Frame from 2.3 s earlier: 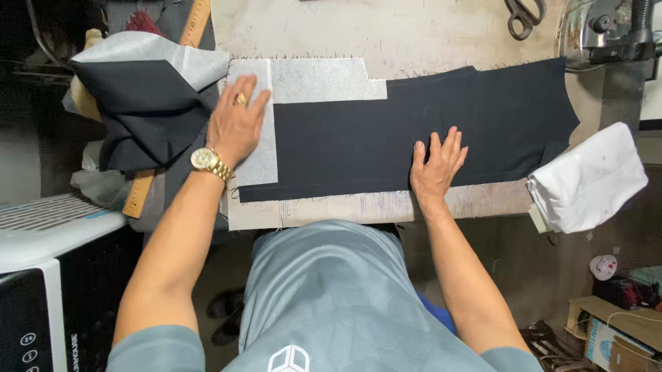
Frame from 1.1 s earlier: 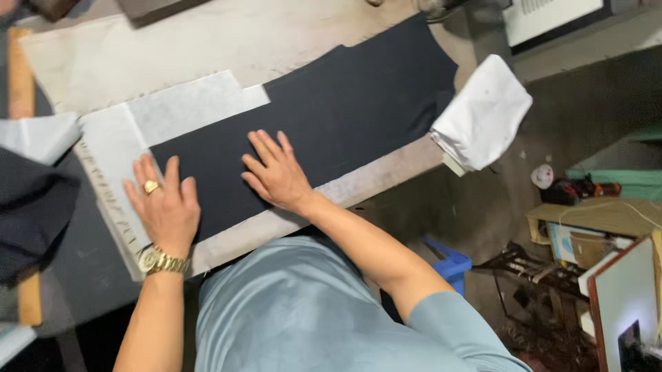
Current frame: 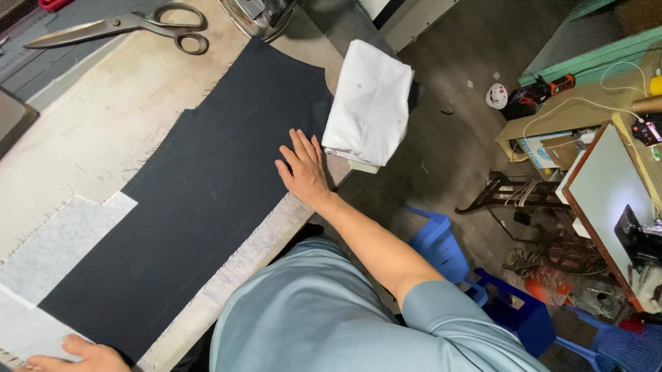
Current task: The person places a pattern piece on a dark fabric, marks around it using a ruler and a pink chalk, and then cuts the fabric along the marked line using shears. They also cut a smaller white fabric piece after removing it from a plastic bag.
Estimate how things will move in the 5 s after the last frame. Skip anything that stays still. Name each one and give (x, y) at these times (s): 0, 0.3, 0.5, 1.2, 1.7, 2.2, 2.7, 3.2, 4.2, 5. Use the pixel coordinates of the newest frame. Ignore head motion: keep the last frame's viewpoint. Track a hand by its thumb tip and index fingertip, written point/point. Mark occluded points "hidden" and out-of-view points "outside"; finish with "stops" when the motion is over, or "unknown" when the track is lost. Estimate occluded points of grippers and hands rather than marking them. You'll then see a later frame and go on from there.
dark fabric panel with white interfacing: (171, 227) (171, 227) (171, 227) (171, 227) (171, 227) (171, 227) (171, 227) (171, 227) (171, 227) (198, 209)
folded white cloth: (368, 104) (368, 104) (368, 105) (422, 176) (562, 187) (607, 189) stops
right hand: (279, 162)/(280, 149) (352, 131)/(372, 119) (384, 131)/(387, 141) (466, 202)/(456, 199) (625, 201)/(616, 199) (518, 204)/(511, 206) (474, 192)/(467, 186) (403, 166)/(398, 156) (359, 80)/(356, 77) (322, 96)/(319, 89)

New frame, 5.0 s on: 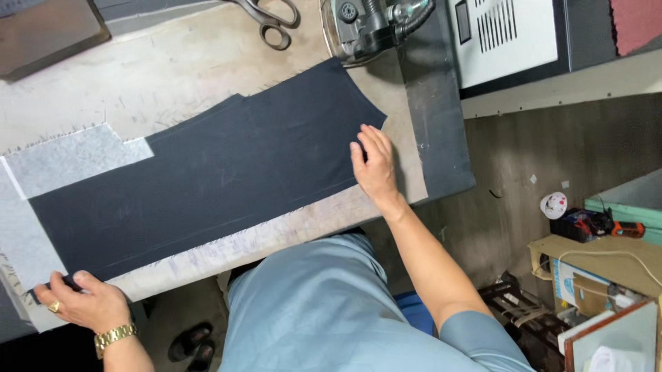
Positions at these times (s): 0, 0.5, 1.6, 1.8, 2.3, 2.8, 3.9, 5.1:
dark fabric panel with white interfacing: (181, 191) (164, 199) (180, 183) (180, 183) (180, 183) (180, 183) (185, 178) (201, 180)
left hand: (79, 275)/(59, 274) (45, 283)/(26, 279) (32, 263)/(9, 260) (31, 260)/(6, 257) (30, 256)/(8, 255) (28, 257)/(8, 254) outside (74, 239)/(59, 233)
right hand: (351, 146)/(354, 137) (337, 136)/(346, 124) (251, 99)/(258, 98) (253, 99)/(259, 96) (260, 88)/(261, 86) (263, 94)/(262, 88) (363, 143)/(381, 135) (381, 135)/(382, 135)

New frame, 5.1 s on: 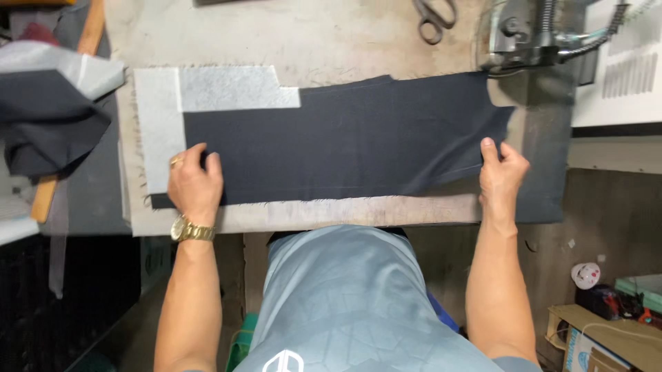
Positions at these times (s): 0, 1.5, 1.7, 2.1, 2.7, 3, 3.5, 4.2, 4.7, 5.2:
dark fabric panel with white interfacing: (321, 139) (339, 140) (338, 140) (325, 141) (305, 148) stops
left hand: (212, 158)/(202, 148) (162, 177)/(150, 170) (165, 176)/(155, 168) (157, 164)/(151, 163) (321, 166)/(316, 140) (207, 152)/(190, 134) (310, 155)/(300, 133) (179, 160)/(162, 142) (140, 154)/(133, 138) (132, 158)/(131, 141)
right hand: (490, 146)/(489, 146) (495, 168)/(507, 176) (497, 170)/(509, 178) (488, 168)/(500, 166) (363, 156)/(372, 140) (448, 149)/(459, 138) (389, 143)/(393, 129) (362, 117)/(356, 114) (161, 18)/(163, 15) outside

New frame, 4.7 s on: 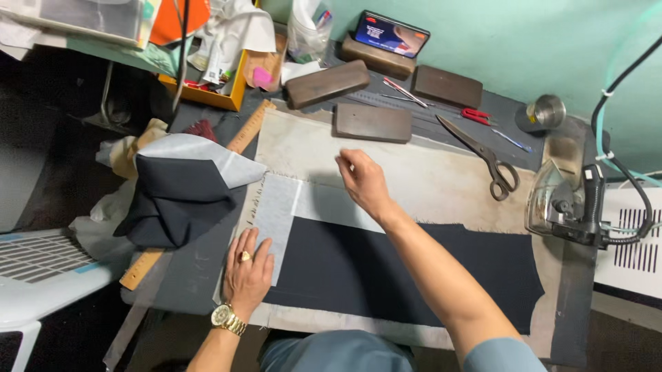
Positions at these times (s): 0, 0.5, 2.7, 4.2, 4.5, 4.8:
long wooden ruler: (199, 193) (199, 193) outside (434, 336) (445, 330) (448, 330)
pink tailor's chalk: (262, 76) hidden (489, 344) (531, 291) (535, 305) (541, 312)
left hand: (271, 253)/(270, 238) (260, 253)/(263, 238) outside (487, 345)/(474, 346) (496, 338)/(483, 339) (499, 335)/(487, 337)
right hand: (338, 160)/(339, 158) (254, 78)/(265, 67) (490, 350)/(484, 346) (535, 297)/(529, 293) (540, 309)/(534, 305) (546, 316)/(540, 312)

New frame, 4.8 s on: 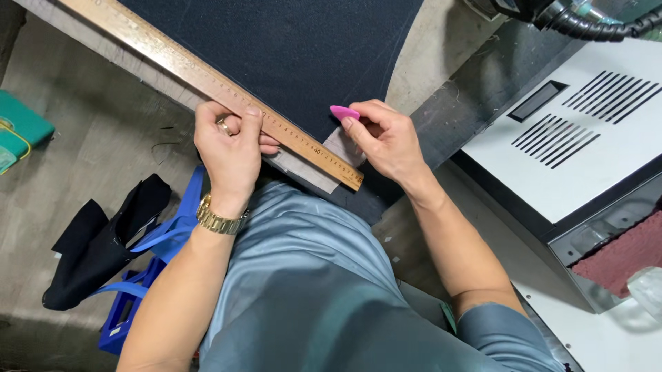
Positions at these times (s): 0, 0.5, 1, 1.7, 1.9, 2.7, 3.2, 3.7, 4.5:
pink tailor's chalk: (344, 113) (342, 116) (341, 116) (301, 124) (294, 121) (318, 136) (296, 123) (293, 120) (290, 120)
left hand: (251, 108)/(237, 107) (251, 110)/(238, 109) (252, 110)/(239, 108) (250, 109)/(240, 110) (250, 110)/(241, 109) (251, 109)/(242, 111) (251, 109)/(242, 110) (246, 106)/(237, 106) (223, 88)/(207, 97)
right hand: (345, 119)/(342, 110) (342, 124)/(342, 115) (343, 122)/(341, 114) (302, 130)/(303, 120) (295, 128)/(294, 119) (318, 142)/(318, 136) (299, 128)/(298, 122) (293, 125)/(294, 119) (292, 125)/(291, 117)

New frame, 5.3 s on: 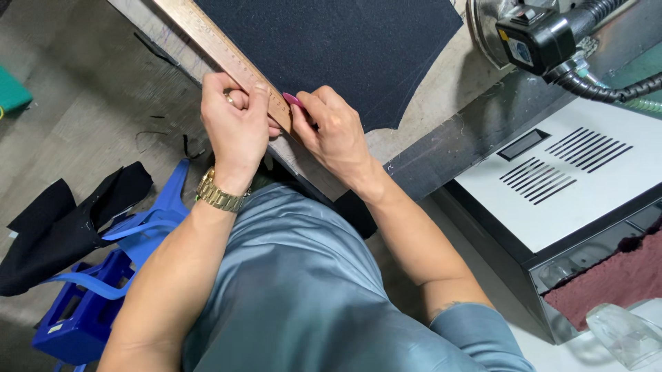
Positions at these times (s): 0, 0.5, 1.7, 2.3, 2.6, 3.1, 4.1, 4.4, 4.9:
long wooden ruler: (236, 64) (230, 60) (204, 31) (192, 17) (192, 14) outside outside outside outside
pink tailor's chalk: (293, 100) (293, 100) (266, 71) (267, 71) (268, 71) (229, 28) (222, 21) (206, 3) outside
left hand: (259, 84)/(242, 90) (240, 62)/(222, 70) (224, 44)/(206, 50) (208, 24)/(188, 30) (208, 25)/(188, 30) (207, 24)/(185, 27) outside outside outside
right hand: (295, 107)/(293, 101) (294, 107)/(294, 101) (268, 80)/(267, 72) (270, 80)/(269, 73) (269, 79)/(270, 74) (232, 42)/(229, 30) (226, 34)/(226, 24) (208, 16)/(207, 5) outside

